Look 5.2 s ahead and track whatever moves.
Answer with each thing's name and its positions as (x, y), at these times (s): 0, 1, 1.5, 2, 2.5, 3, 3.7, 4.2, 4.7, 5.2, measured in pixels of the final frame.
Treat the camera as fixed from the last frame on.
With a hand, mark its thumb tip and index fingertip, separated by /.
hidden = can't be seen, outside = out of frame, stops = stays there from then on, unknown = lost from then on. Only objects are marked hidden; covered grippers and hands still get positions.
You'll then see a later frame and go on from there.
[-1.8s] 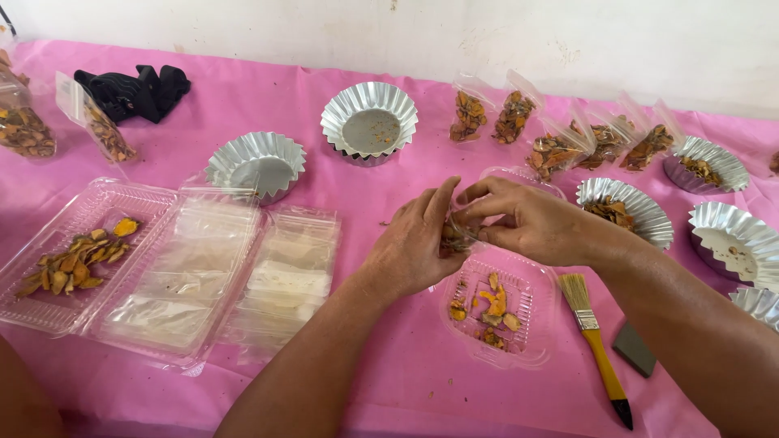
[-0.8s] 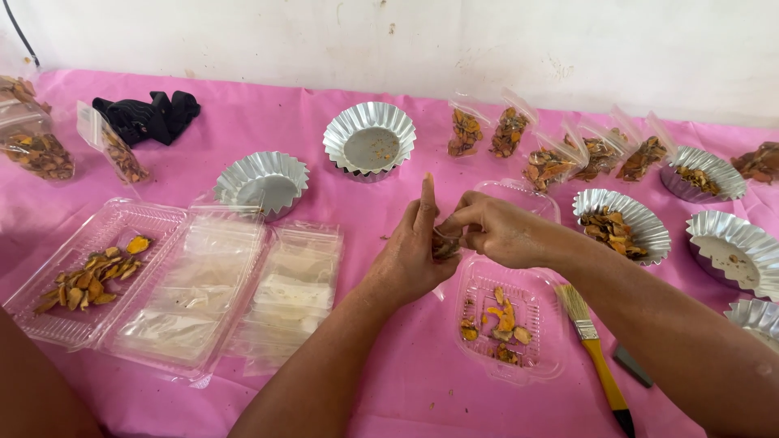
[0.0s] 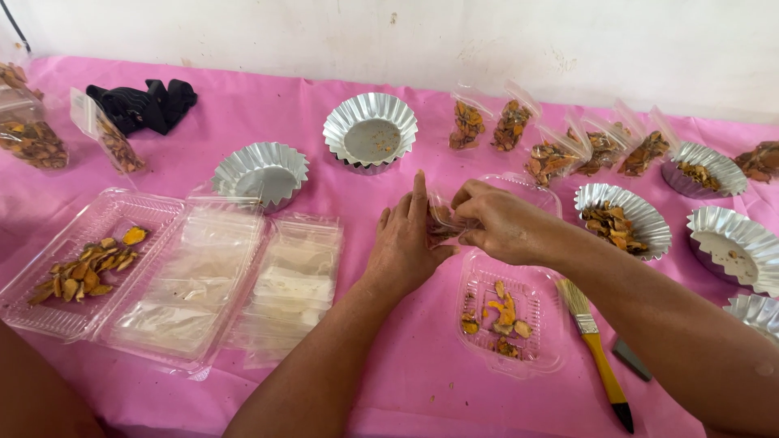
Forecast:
small zip bag of dried turmeric slices: (442, 221) (436, 213) (441, 216) (446, 221) (445, 223) (449, 229) (439, 214) (438, 225) (451, 246) (445, 235)
pinch of orange dried turmeric slices: (502, 308) (502, 308) (504, 289) (466, 205) hidden hidden hidden hidden hidden hidden
left hand: (455, 253)/(418, 174) (451, 239)/(418, 163) (453, 244)/(423, 167) (456, 251)/(430, 172) (455, 249)/(429, 172) (448, 257)/(439, 184) (453, 235)/(426, 167) (423, 196)/(434, 189) (441, 214)/(453, 215) (434, 199)/(444, 199)
right hand: (460, 239)/(461, 237) (525, 328)/(489, 289) (497, 307)/(491, 293) (465, 218)/(464, 198) (473, 227)/(453, 228) (445, 252)/(446, 240) (466, 205)/(452, 198) (466, 218)/(448, 201) (480, 234)/(457, 249) (487, 222)/(447, 228)

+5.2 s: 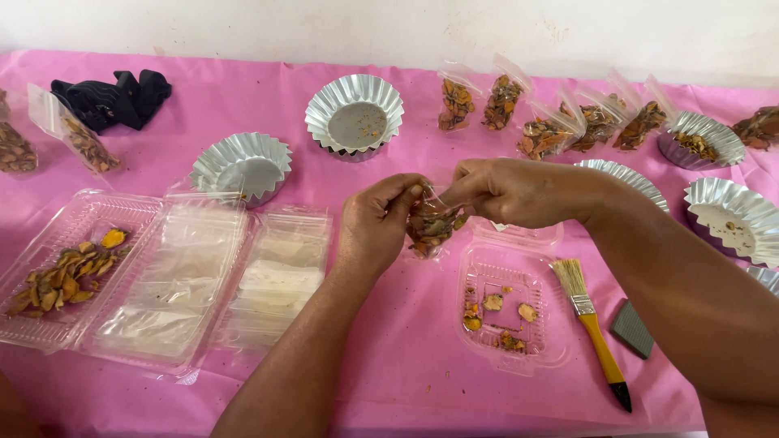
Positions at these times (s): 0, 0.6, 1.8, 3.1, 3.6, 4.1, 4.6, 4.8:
small zip bag of dried turmeric slices: (432, 221) (464, 167) (466, 162) (469, 180) (474, 174) (422, 197) (430, 206) (432, 205)
left hand: (419, 185)/(429, 183) (407, 182)/(411, 170) (405, 189)/(416, 164) (449, 219)/(420, 146) (454, 238)/(388, 132) (464, 230)/(391, 141) (443, 229)/(424, 156) (446, 227)/(422, 157)
right hand: (475, 205)/(435, 214) (509, 159)/(476, 151) (518, 167)/(482, 151) (527, 190)/(487, 155) (519, 183)/(491, 167) (427, 222)/(434, 225) (454, 227)/(450, 215) (458, 234)/(438, 209)

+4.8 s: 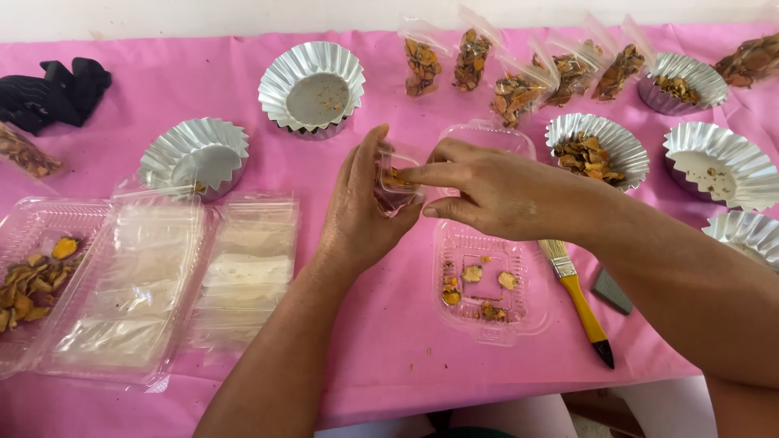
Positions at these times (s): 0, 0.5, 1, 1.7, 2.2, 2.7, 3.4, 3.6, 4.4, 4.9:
small clear plastic clamshell container: (491, 240) (491, 240) (491, 240) (488, 240) (480, 239) (474, 227) (454, 229) stops
left hand: (418, 203)/(384, 130) (418, 193)/(366, 117) (421, 195)/(370, 119) (432, 212)/(383, 124) (424, 200)/(355, 115) (419, 192)/(348, 113) (423, 195)/(355, 113) (422, 195)/(354, 112) (424, 196)/(355, 111) (430, 204)/(364, 113)
right hand: (425, 211)/(404, 186) (500, 269)/(475, 277) (469, 268)/(456, 270) (454, 231)/(443, 229) (469, 160)/(470, 165) (510, 275)/(485, 286) (443, 278)/(441, 280) (430, 299)/(426, 283) (441, 282)/(425, 277) (418, 179)/(407, 148)

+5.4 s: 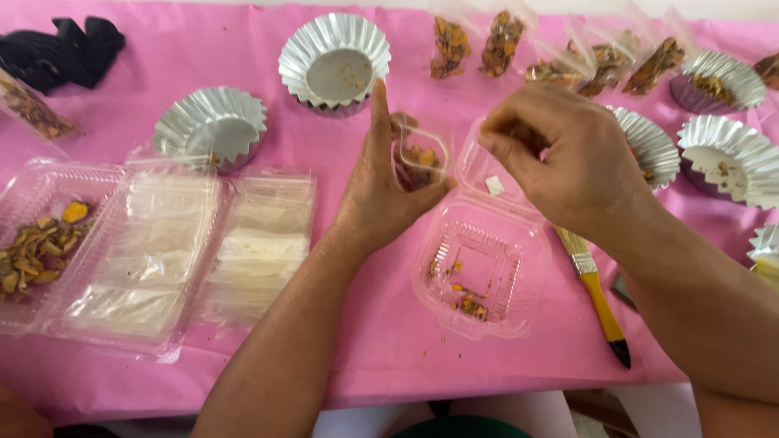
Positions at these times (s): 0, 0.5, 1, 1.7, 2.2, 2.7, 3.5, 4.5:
right hand: (481, 138)/(489, 142) (472, 284)/(438, 279) (460, 275)/(456, 282) (467, 139)/(466, 144) (475, 273)/(463, 272) (456, 301)/(466, 309) (457, 147)/(451, 126) (459, 281)/(471, 283)

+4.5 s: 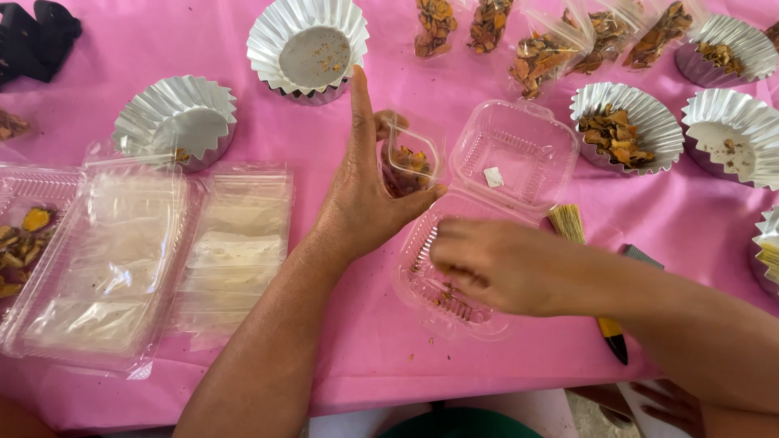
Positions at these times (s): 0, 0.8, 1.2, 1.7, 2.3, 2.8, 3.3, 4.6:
small zip bag of dried turmeric slices: (410, 162) (409, 164) (418, 144) (425, 167) (426, 182) (409, 180) (423, 186) (412, 180)
left hand: (443, 185)/(353, 75) (440, 191)/(352, 79) (437, 169)/(343, 70) (404, 148)/(415, 130) (406, 137)/(410, 149) (407, 134)/(410, 129) (434, 164)/(436, 150) (405, 148)/(405, 136)
right hand: (447, 279)/(460, 281) (452, 146)/(434, 128) (459, 147)/(451, 144) (441, 154)/(463, 150) (449, 135)/(469, 152) (441, 167)/(424, 158) (457, 183)/(410, 180) (455, 190)/(426, 169)

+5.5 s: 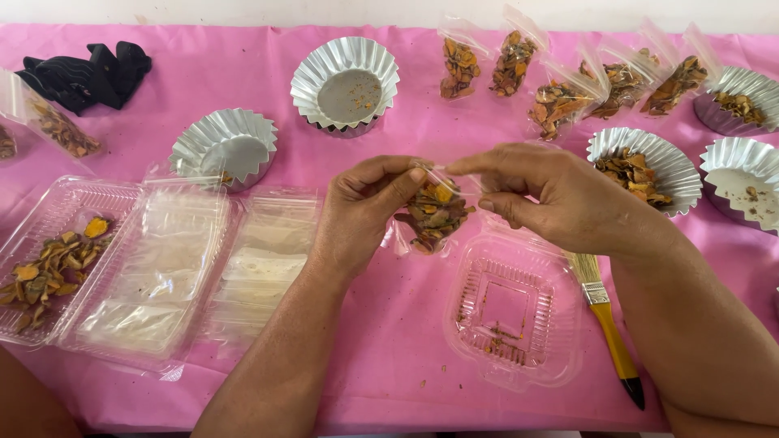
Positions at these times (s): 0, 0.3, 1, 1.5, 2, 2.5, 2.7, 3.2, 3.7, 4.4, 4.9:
small zip bag of dried turmeric slices: (433, 211) (436, 216) (449, 214) (449, 214) (446, 211) (454, 218) (448, 223) (453, 217) (443, 218) stops
left hand: (419, 174)/(429, 168) (428, 181)/(437, 175) (426, 180)/(432, 167) (431, 185)/(433, 184) (430, 188)/(434, 182) (438, 196)/(445, 187) (432, 197)/(444, 186) (442, 199)/(446, 189) (440, 192)/(440, 189) (431, 181)/(428, 180) (432, 182)/(430, 184)
right hand: (484, 201)/(444, 166) (479, 211)/(456, 204) (490, 192)/(479, 190) (477, 190)/(494, 192) (461, 194)/(464, 141) (471, 184)/(464, 187) (462, 187)/(460, 187) (458, 184)/(463, 194) (466, 192)/(460, 194) (457, 181)/(466, 195) (451, 186)/(460, 191)

